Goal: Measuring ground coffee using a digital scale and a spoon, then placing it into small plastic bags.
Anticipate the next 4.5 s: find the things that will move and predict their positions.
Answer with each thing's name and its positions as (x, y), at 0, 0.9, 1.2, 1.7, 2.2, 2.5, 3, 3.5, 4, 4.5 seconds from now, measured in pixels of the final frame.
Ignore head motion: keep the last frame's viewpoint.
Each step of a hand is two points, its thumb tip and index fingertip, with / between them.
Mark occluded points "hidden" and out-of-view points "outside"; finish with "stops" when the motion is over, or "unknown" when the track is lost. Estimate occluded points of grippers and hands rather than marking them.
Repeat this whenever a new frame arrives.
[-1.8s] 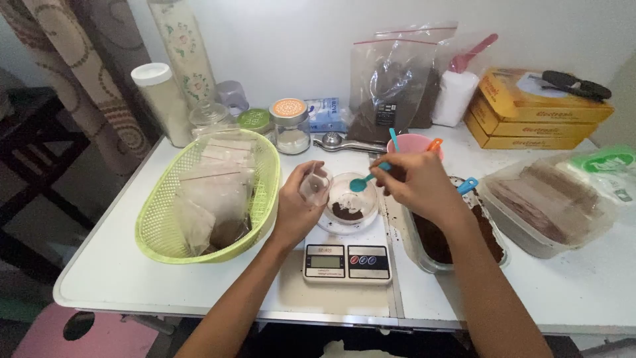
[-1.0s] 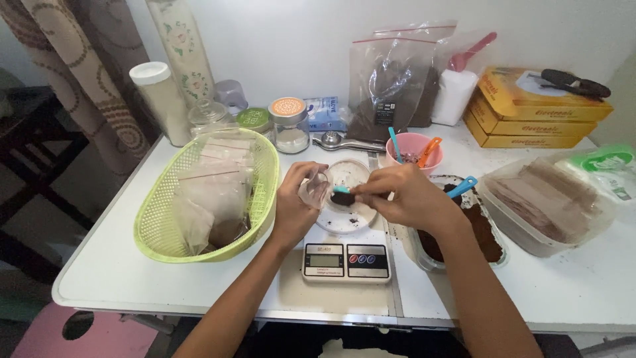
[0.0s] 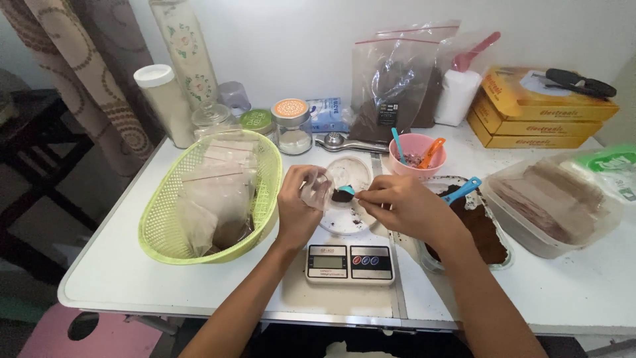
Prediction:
small teal plastic spoon: (353, 192) (345, 202) (348, 196) (355, 179) (355, 170) (344, 187) (340, 186) (364, 175) (356, 190) (434, 176)
right hand: (363, 204)/(354, 198) (358, 211)/(348, 200) (360, 201)/(352, 194) (378, 183)/(368, 179) (382, 174)/(370, 170) (354, 187)/(349, 177) (349, 193)/(346, 187) (374, 186)/(366, 181) (372, 201)/(360, 198) (433, 158)/(440, 176)

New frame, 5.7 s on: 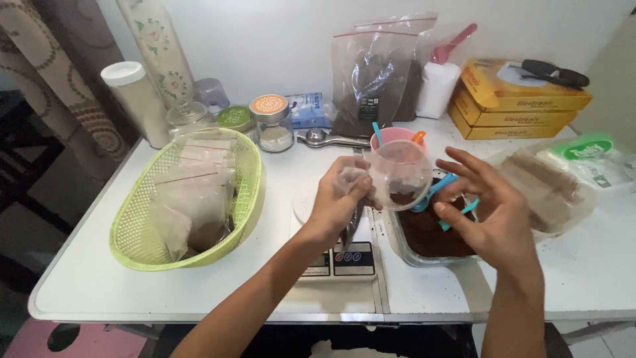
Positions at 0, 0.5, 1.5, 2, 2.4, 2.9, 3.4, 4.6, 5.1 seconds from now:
clear plastic cup: (400, 175) (416, 168) (445, 168) (422, 145) (394, 146) (365, 132) (360, 130) (320, 204) (316, 204)
small clear zip bag with coffee: (351, 202) (368, 203) (378, 198) (380, 192) (379, 191) (374, 188) (355, 183) (298, 170) (315, 175)
left hand: (369, 178)/(368, 169) (385, 176)/(382, 169) (408, 191)/(399, 180) (408, 200)/(384, 172) (412, 204)/(379, 153) (408, 196)/(371, 144) (389, 192)/(361, 150) (330, 170)/(298, 128) (361, 195)/(289, 123)
right hand: (434, 204)/(449, 149) (439, 205)/(454, 146) (449, 160)/(447, 121) (391, 140)/(390, 108) (370, 145)/(367, 110) (344, 147)/(343, 107) (337, 150)/(342, 93) (319, 224)/(332, 209) (333, 188)/(333, 175)

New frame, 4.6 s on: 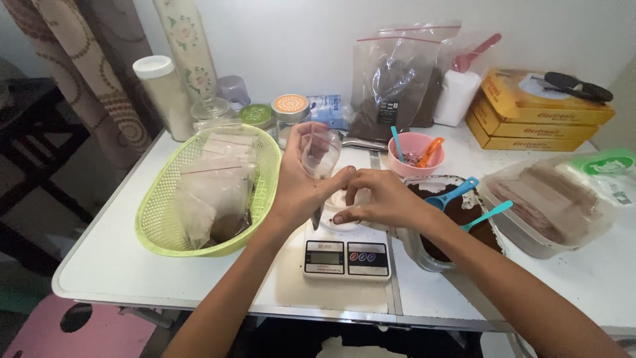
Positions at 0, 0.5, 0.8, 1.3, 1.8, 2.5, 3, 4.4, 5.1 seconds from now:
small clear zip bag with coffee: (320, 167) (337, 173) (360, 176) (395, 180) (390, 180) (392, 194) (381, 217) (393, 194) (379, 226)
left hand: (352, 169)/(322, 126) (384, 193)/(315, 120) (370, 174)/(346, 132) (322, 160)/(339, 181) (367, 164)/(365, 157) (369, 176)/(367, 166) (387, 201)/(386, 190) (365, 172)/(363, 171) (387, 192)/(389, 188)
right hand: (336, 222)/(349, 208) (354, 186)/(355, 174) (389, 164)/(393, 165) (419, 154)/(423, 156) (425, 153)/(426, 153) (421, 164)/(422, 164) (392, 192)/(393, 192) (441, 163)/(440, 167) (395, 202)/(399, 174)

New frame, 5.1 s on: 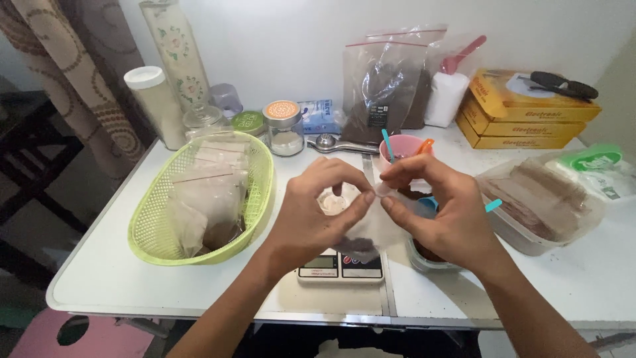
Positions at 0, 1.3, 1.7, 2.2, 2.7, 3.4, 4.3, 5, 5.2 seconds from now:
small clear zip bag with coffee: (366, 228) (373, 238) (376, 236) (382, 234) (380, 235) (381, 263) (362, 228) (367, 210) (351, 196)
left hand: (372, 194)/(374, 191) (374, 207)/(379, 205) (373, 202)/(377, 204) (367, 209)/(360, 214) (360, 201)/(348, 208) (384, 230)/(352, 243) (349, 201)/(316, 213) (348, 182)/(341, 189) (343, 171)/(342, 169)
right hand: (382, 204)/(385, 176) (382, 207)/(390, 194) (389, 208)/(389, 189) (379, 208)/(385, 189) (399, 202)/(391, 180) (394, 218)/(382, 206) (402, 196)/(396, 171) (410, 182)/(414, 165) (391, 174)/(389, 171)

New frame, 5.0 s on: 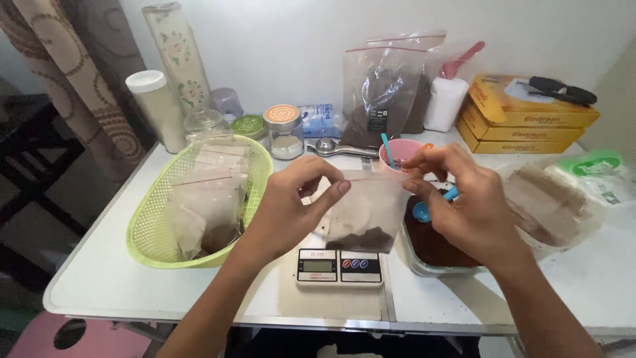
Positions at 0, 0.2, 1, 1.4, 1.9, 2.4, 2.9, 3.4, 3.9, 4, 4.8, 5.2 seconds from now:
small clear zip bag with coffee: (363, 212) (347, 198) (214, 170) (199, 196) (188, 217) (193, 222) (193, 219) (211, 214) (203, 219) stops
left hand: (345, 185)/(338, 191) (340, 174)/(340, 171) (171, 234)/(202, 205) (187, 221)/(188, 213) (185, 195)/(180, 187) (193, 201)/(192, 200) (166, 209)/(169, 203) (100, 213)/(106, 213) (252, 192)/(250, 230) (282, 196)/(300, 209) (290, 202)/(299, 200) (282, 200)/(292, 207)
right hand: (407, 183)/(411, 167) (388, 176)/(386, 173) (235, 141)/(241, 152) (209, 155)/(214, 162) (212, 163)/(206, 153) (199, 191)/(198, 183) (213, 196)/(216, 180) (246, 195)/(248, 177) (349, 158)/(363, 144) (411, 162)/(418, 159) (436, 199)/(434, 187) (441, 192)/(441, 178)

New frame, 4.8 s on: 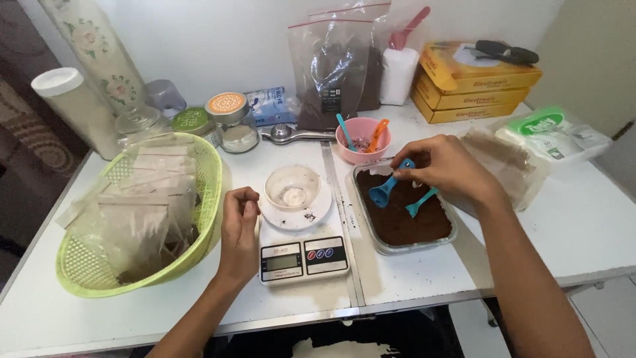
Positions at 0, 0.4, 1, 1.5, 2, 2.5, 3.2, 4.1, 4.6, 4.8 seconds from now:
blue measuring scoop: (391, 184) (397, 177) (395, 211) (398, 170) (399, 171) (388, 188) (373, 205) (395, 181) (397, 187) (399, 186)
left hand: (245, 202)/(257, 197) (237, 200)/(251, 205) (247, 203)/(250, 221) (245, 201)/(256, 225) stops
right hand: (396, 180)/(394, 168) (401, 172)/(399, 159) (397, 198)/(393, 195) (405, 159)/(406, 151) (400, 164)/(405, 158) (384, 195)/(388, 188) (364, 219)/(377, 209) (394, 172)/(394, 172) (398, 183)/(397, 186) (398, 183)/(398, 183)

